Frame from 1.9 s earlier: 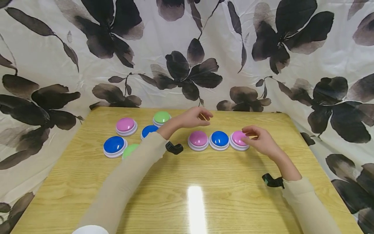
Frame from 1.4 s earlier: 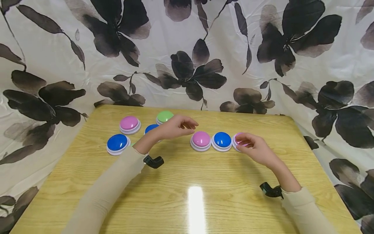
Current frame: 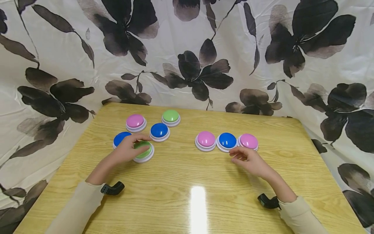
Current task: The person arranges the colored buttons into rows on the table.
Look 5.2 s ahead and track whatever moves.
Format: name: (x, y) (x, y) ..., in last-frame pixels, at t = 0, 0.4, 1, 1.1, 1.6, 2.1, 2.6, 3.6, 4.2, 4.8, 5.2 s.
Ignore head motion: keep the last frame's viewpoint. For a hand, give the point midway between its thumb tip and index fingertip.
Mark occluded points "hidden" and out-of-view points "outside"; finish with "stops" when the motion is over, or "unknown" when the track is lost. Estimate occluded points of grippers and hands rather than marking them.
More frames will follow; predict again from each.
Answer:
green dome button: (143, 151) (143, 151) (142, 150) (142, 150) (146, 152) (151, 154) (151, 154) (164, 157) (173, 157) (177, 156) (179, 156)
left hand: (147, 143) (139, 147) (138, 149) (139, 149) (143, 151) (147, 153) (147, 153) (159, 155) (167, 155) (170, 156) (172, 155)
right hand: (224, 156) (218, 158) (208, 161) (207, 161) (203, 162) (193, 162) (185, 164) (178, 160) (177, 156) stops

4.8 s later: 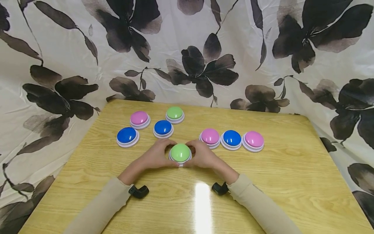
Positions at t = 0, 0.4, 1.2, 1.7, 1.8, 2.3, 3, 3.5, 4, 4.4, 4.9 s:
green dome button: (180, 154) (182, 153) (204, 142) (227, 132) (231, 129) (255, 121) (275, 127) (278, 132) (277, 136) (277, 138) (276, 140)
left hand: (174, 154) (176, 153) (198, 142) (217, 131) (221, 129) (244, 120) (263, 126) (267, 130) (266, 134) stops
right hand: (178, 155) (180, 154) (199, 142) (222, 133) (226, 130) (249, 121) (266, 127) (272, 132) (270, 136) (269, 137) (268, 139)

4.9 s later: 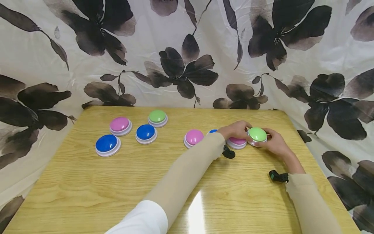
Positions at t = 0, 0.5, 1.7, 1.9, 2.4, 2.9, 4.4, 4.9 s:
left hand: (246, 133) (247, 135) (246, 136) (246, 134) (233, 125) (209, 124) (162, 153) (139, 151)
right hand: (250, 136) (251, 137) (251, 139) (253, 137) (253, 129) (231, 133) (188, 151) (180, 156)

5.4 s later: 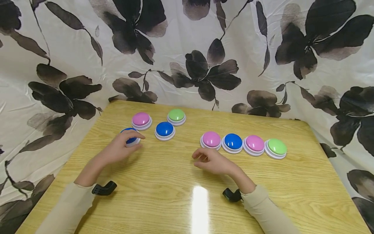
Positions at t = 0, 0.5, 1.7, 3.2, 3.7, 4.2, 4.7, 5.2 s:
blue dome button: (130, 137) (129, 137) (130, 140) (152, 156) (152, 155) (152, 155) (158, 152) (175, 150)
left hand: (139, 141) (128, 136) (126, 139) (146, 155) (147, 155) (146, 156) (152, 151) (168, 149)
right hand: (188, 160) (179, 163) (163, 164) (155, 154) (151, 154) (148, 156) (154, 151) (171, 150)

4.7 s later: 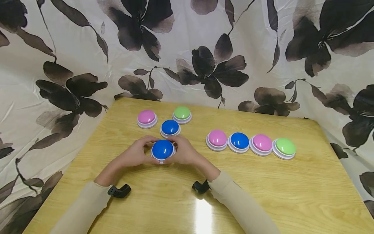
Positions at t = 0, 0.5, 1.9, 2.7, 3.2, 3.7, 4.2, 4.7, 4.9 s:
blue dome button: (163, 150) (181, 149) (211, 155) (218, 158) (218, 159) stops
left hand: (157, 149) (173, 147) (204, 154) (211, 157) (212, 158) stops
right hand: (159, 149) (176, 148) (207, 155) (212, 157) (213, 158) (214, 160) stops

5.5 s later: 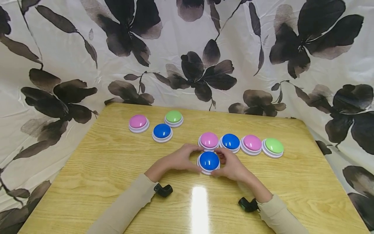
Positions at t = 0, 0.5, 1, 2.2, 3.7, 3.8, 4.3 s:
blue dome button: (162, 133) (162, 133) (162, 133) (162, 133) (161, 138) (161, 139) (161, 143)
left hand: (198, 160) (177, 150) (158, 136) (155, 132) (157, 138) (157, 138) (157, 143)
right hand: (206, 160) (204, 157) (194, 156) (177, 143) (166, 141) (166, 142) (163, 144)

